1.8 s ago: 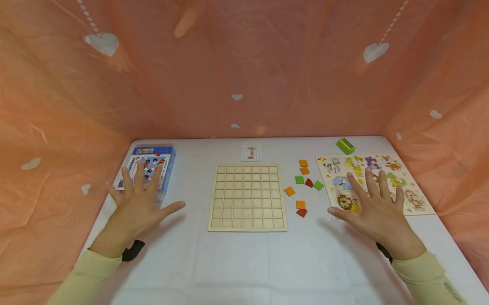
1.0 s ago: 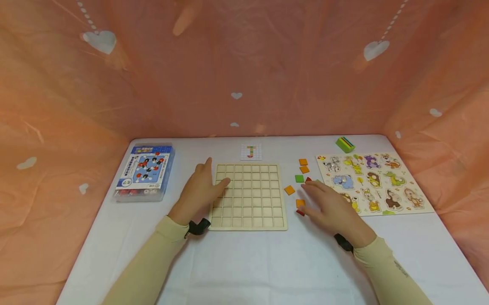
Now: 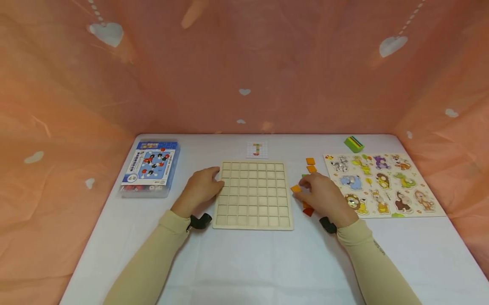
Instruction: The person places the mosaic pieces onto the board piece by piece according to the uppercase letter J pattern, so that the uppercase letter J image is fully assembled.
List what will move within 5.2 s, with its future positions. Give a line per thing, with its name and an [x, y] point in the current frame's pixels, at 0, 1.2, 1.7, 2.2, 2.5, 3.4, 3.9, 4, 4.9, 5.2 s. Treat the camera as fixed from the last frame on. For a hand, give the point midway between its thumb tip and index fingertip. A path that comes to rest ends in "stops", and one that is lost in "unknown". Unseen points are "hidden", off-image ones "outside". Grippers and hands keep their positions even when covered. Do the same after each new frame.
orange square tile: [296, 189] [264, 173] [245, 173] stops
right hand: [294, 191] [264, 174] [243, 174] [242, 175] [242, 176] [279, 168] [306, 168] [307, 168] [309, 171] [310, 171]

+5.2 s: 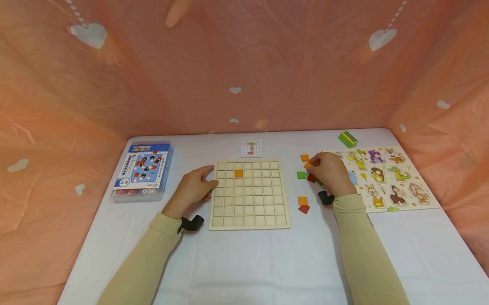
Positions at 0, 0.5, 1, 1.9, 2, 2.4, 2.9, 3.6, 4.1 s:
orange square tile: [308, 165] [288, 167] [257, 170] stops
right hand: [305, 168] [286, 168] [255, 171] [253, 173] [253, 174] [253, 174] [256, 173] [309, 174] [316, 183]

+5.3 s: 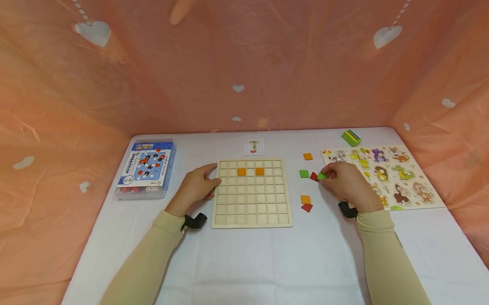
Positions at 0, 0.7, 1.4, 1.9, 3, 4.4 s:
green square tile: [321, 176] [262, 166] [249, 170] stops
right hand: [317, 180] [260, 168] [247, 171] [247, 172] [265, 163] [302, 160]

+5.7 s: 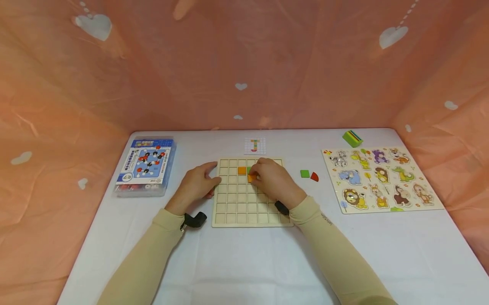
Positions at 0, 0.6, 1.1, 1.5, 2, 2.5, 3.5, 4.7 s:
green square tile: [305, 174] [305, 174] [305, 174] [305, 174] [305, 174] [305, 174] [305, 174] [294, 173]
right hand: [248, 179] [248, 179] [247, 180] [246, 180] [266, 177] [300, 194] [309, 193] [293, 174]

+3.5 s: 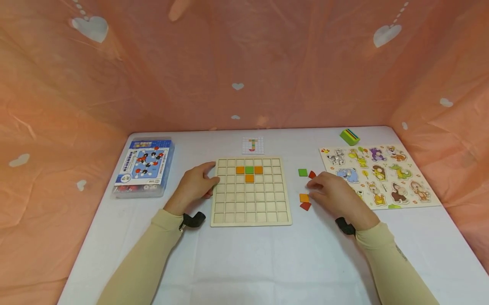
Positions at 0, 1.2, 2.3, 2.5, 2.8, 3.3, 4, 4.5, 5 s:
green square tile: [303, 172] [291, 172] [249, 186] stops
right hand: [307, 191] [290, 173] [248, 188] [247, 188] [248, 188] [247, 188] [250, 187] [288, 189] [306, 197]

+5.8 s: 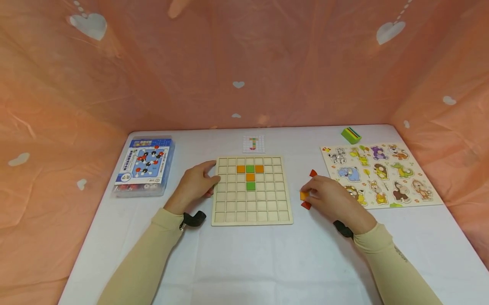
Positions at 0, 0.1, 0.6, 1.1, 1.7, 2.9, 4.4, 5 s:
orange square tile: [303, 196] [303, 195] [304, 194] [289, 188] [255, 192] [250, 196] stops
right hand: [302, 196] [302, 195] [303, 196] [288, 190] [253, 193] [250, 196] [250, 197] [295, 177]

